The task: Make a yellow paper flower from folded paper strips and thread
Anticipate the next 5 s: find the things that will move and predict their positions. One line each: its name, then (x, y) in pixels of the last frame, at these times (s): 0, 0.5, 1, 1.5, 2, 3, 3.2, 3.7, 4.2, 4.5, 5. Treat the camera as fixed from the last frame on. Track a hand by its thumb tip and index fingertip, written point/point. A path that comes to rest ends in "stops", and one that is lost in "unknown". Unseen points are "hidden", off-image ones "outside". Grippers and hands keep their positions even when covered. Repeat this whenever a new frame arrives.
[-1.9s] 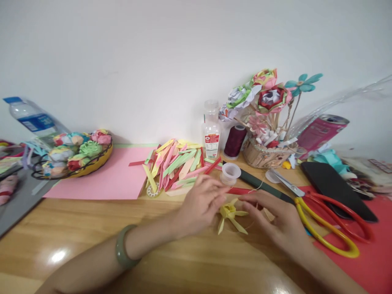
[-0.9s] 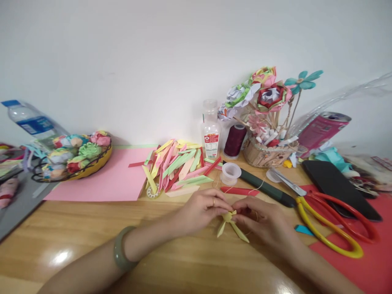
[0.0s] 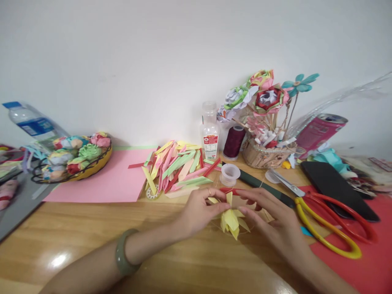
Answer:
yellow paper flower: (230, 218) (237, 223) (237, 223) (237, 224) (238, 225) (231, 234) (234, 234) (233, 233) (234, 231) (234, 229) (235, 226)
left hand: (230, 206)/(228, 202) (234, 212)/(235, 211) (235, 213)/(238, 213) (234, 213)/(239, 214) (243, 217)/(236, 218) (240, 217)/(229, 212) (240, 222)/(233, 215) (239, 222)/(228, 213) (239, 220)/(228, 213) (236, 216)/(226, 213) (229, 199)/(233, 196)
right hand: (242, 206)/(236, 195) (245, 219)/(239, 210) (248, 219)/(240, 212) (248, 219)/(239, 212) (245, 219)/(243, 216) (233, 225)/(235, 224) (234, 222)/(239, 226) (234, 218)/(239, 223) (233, 217)/(239, 223) (230, 217)/(237, 221) (242, 216)/(245, 224)

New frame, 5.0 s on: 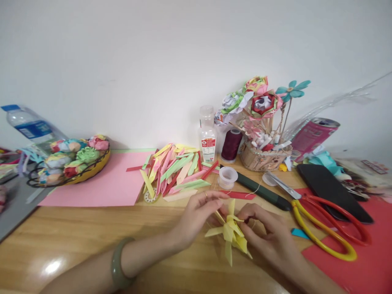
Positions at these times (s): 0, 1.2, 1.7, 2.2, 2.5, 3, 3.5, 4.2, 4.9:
yellow paper flower: (232, 229) (228, 225) (227, 220) (226, 219) (228, 201) (230, 218) (237, 225) (233, 223) (234, 221)
left hand: (226, 202)/(230, 199) (226, 206)/(223, 209) (221, 202)/(219, 206) (217, 208)/(223, 215) (214, 190)/(208, 193) (228, 209)/(225, 202) (234, 222)/(235, 209) (230, 218)/(240, 218) (232, 216)/(237, 214)
right hand: (239, 219)/(242, 227) (249, 229)/(234, 219) (246, 235)/(234, 223) (242, 232)/(233, 228) (245, 204)/(241, 195) (240, 215)/(233, 202) (242, 215)/(234, 206) (247, 225)/(239, 215) (246, 213)/(241, 211)

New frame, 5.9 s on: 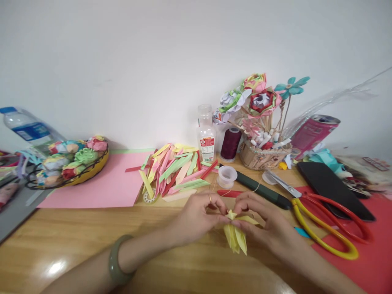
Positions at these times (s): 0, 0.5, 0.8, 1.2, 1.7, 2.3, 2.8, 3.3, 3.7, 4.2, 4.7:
yellow paper flower: (235, 232) (231, 242) (232, 241) (236, 232) (236, 236) (235, 236) (233, 239) (231, 238) (231, 239) (232, 236) (224, 208)
left hand: (234, 220)/(224, 218) (236, 229)/(228, 220) (235, 230)/(225, 220) (230, 220)/(231, 213) (233, 226)/(232, 216) (234, 225)/(226, 215) (235, 228)/(224, 216) (231, 227)/(225, 216) (230, 226)/(223, 219) (230, 213)/(226, 208) (226, 208)/(225, 209)
right hand: (232, 219)/(237, 221) (230, 224)/(241, 228) (228, 226)/(231, 226) (230, 218)/(232, 219) (231, 218)/(235, 221) (227, 221)/(236, 222) (228, 222)/(233, 222) (229, 221)/(234, 227) (229, 222)/(236, 231) (237, 221)/(235, 225) (242, 211)/(241, 213)

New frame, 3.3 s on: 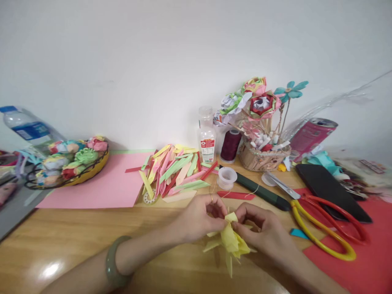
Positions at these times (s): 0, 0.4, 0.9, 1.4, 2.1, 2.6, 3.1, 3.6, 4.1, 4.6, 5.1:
yellow paper flower: (231, 239) (231, 240) (232, 237) (225, 209) (225, 209) (224, 206) (224, 206) (228, 221) (231, 233) (235, 230) (238, 229)
left hand: (231, 228)/(225, 217) (230, 227)/(223, 220) (230, 214)/(226, 209) (226, 209)/(225, 210) (221, 204)/(220, 209) (216, 201)/(218, 206) (217, 197)/(215, 201) (227, 202)/(219, 204) (237, 221)/(231, 211) (235, 224)/(236, 221) (233, 225)/(238, 225)
right hand: (229, 222)/(234, 228) (229, 223)/(236, 232) (237, 222)/(235, 226) (242, 212)/(241, 214) (233, 208)/(243, 221) (234, 209)/(244, 225) (233, 210)/(242, 225) (237, 206)/(232, 205) (237, 215)/(232, 213) (243, 230)/(241, 223) (246, 233)/(242, 231)

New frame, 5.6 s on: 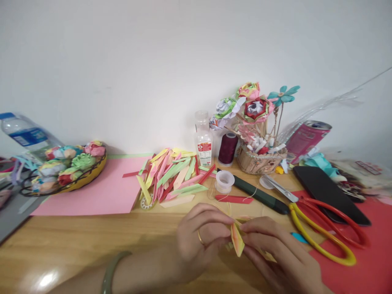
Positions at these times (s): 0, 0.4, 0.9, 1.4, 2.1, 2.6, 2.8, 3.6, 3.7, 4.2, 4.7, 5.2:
yellow paper flower: (236, 237) (236, 237) (236, 235) (234, 233) (232, 237) (233, 247) (234, 249) (232, 246) (233, 246) (227, 243) (224, 239) (223, 239)
left hand: (229, 233)/(239, 236) (231, 235)/(241, 238) (231, 239)/(237, 243) (229, 237)/(233, 240) (235, 232)/(227, 230) (238, 241)/(229, 233) (237, 235)/(229, 226) (237, 231)/(228, 224) (235, 228)/(226, 221) (234, 226)/(223, 218) (227, 225)/(220, 218) (224, 223)/(223, 219)
right hand: (246, 245)/(241, 243) (246, 244)/(241, 244) (249, 246)/(243, 247) (249, 238)/(245, 245) (239, 230)/(246, 237) (243, 235)/(246, 243) (240, 228)/(245, 236) (230, 221)/(240, 226) (230, 223)/(238, 225) (226, 225)/(234, 224) (222, 222)/(230, 222) (222, 219)/(228, 226)

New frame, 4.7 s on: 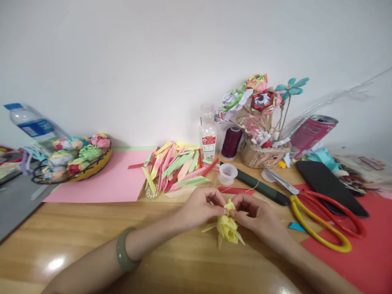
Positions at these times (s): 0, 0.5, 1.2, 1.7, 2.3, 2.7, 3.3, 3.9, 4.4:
yellow paper flower: (227, 226) (226, 226) (229, 224) (232, 224) (230, 225) (226, 229) (229, 236) (228, 237) (227, 226)
left hand: (231, 214)/(224, 207) (227, 212)/(227, 208) (229, 202)/(230, 202) (230, 209)/(233, 213) (225, 215)/(230, 217) (220, 218)/(227, 219) (223, 227)/(226, 225) (221, 224)/(223, 222) (231, 213)/(224, 210)
right hand: (226, 210)/(233, 212) (226, 208)/(231, 215) (231, 210)/(234, 215) (240, 215)/(232, 217) (234, 214)/(230, 218) (226, 214)/(228, 221) (226, 220)/(229, 229) (232, 220)/(230, 226) (235, 219)/(230, 219)

